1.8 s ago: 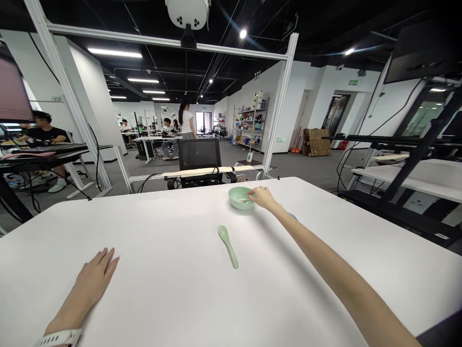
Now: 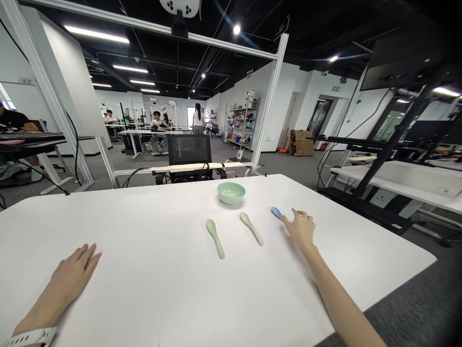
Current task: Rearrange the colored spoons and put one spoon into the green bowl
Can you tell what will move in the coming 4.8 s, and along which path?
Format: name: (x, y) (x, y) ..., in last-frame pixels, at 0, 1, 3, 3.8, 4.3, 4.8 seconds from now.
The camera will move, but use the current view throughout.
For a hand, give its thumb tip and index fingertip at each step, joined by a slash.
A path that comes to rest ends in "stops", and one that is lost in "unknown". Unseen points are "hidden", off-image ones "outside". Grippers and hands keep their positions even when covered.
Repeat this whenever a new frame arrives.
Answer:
green spoon: (216, 237) (215, 234) (280, 217) stops
blue spoon: (282, 217) (195, 238) (217, 238) stops
left hand: (94, 254)/(93, 246) (201, 228)/(196, 241) (220, 236)/(213, 231) unknown
right hand: (282, 213)/(288, 211) (210, 240)/(212, 232) (279, 218)/(279, 219) stops

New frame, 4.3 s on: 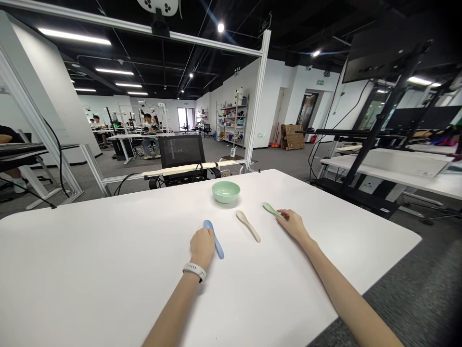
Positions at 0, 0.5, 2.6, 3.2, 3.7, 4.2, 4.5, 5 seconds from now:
right hand: (275, 214)/(275, 213) (275, 213)/(276, 214) (276, 213)/(278, 215) (276, 213)/(277, 215) (276, 211)/(278, 210) (254, 213)/(247, 208) (252, 216)/(245, 214) (247, 217)/(247, 214)

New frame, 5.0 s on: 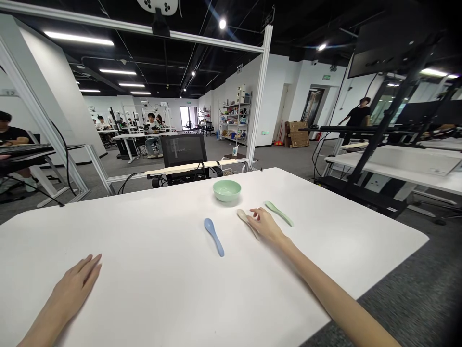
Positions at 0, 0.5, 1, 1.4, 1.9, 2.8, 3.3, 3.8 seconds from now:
beige spoon: (248, 224) (245, 195) (230, 192) (230, 193) (232, 192) (232, 192) (231, 192) (228, 188)
right hand: (248, 216)/(248, 213) (248, 200)/(245, 200) (232, 190)/(231, 191) (233, 188)/(233, 187) (253, 214)/(248, 208) (254, 213)/(249, 210) (233, 188)/(230, 189) (230, 188)/(229, 188)

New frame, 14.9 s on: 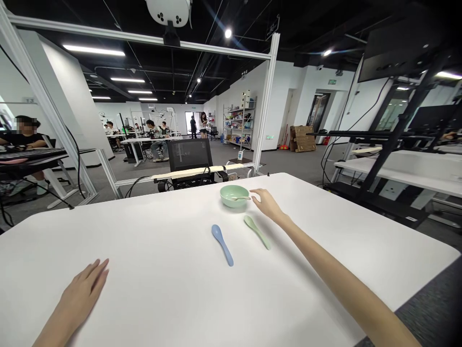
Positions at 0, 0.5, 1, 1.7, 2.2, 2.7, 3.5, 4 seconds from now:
beige spoon: (242, 198) (242, 198) (242, 198) (237, 199) (266, 195) (283, 217) stops
green spoon: (257, 231) (257, 231) (257, 231) (257, 231) (257, 231) (257, 231) (254, 229) (212, 239)
left hand: (104, 273)/(106, 262) (104, 272)/(106, 262) (103, 272)/(106, 262) (104, 273)/(106, 262) (104, 273)/(107, 261) (103, 273)/(106, 262) (136, 261)/(139, 251) (217, 231)/(217, 251)
right hand: (253, 197)/(248, 192) (263, 221)/(257, 218) (263, 213)/(258, 209) (238, 198)/(236, 197) (269, 196)/(266, 197) (287, 218)/(284, 216) (252, 231)/(250, 223) (209, 245)/(210, 230)

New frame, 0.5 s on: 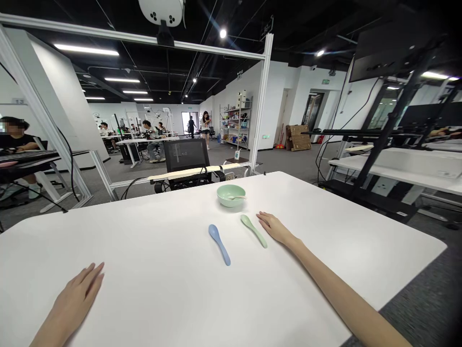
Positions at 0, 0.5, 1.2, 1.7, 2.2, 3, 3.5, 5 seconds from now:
beige spoon: (237, 198) (237, 198) (234, 198) (263, 193) (280, 215) stops
green spoon: (254, 229) (254, 229) (254, 229) (254, 229) (254, 229) (252, 228) (210, 238) (219, 246)
blue spoon: (219, 244) (219, 244) (219, 244) (219, 244) (219, 244) (219, 244) (219, 244) (255, 229)
left hand: (100, 275)/(103, 265) (100, 275)/(103, 265) (101, 276)/(103, 265) (101, 276)/(104, 264) (100, 276)/(103, 265) (133, 263)/(137, 253) (214, 231)/(215, 251) (223, 245)/(215, 240)
right hand: (260, 220)/(255, 217) (261, 212)/(256, 207) (236, 197)/(234, 196) (265, 195)/(263, 196) (284, 216)/(281, 214) (249, 230)/(247, 222) (207, 245)/(208, 230) (253, 232)/(249, 219)

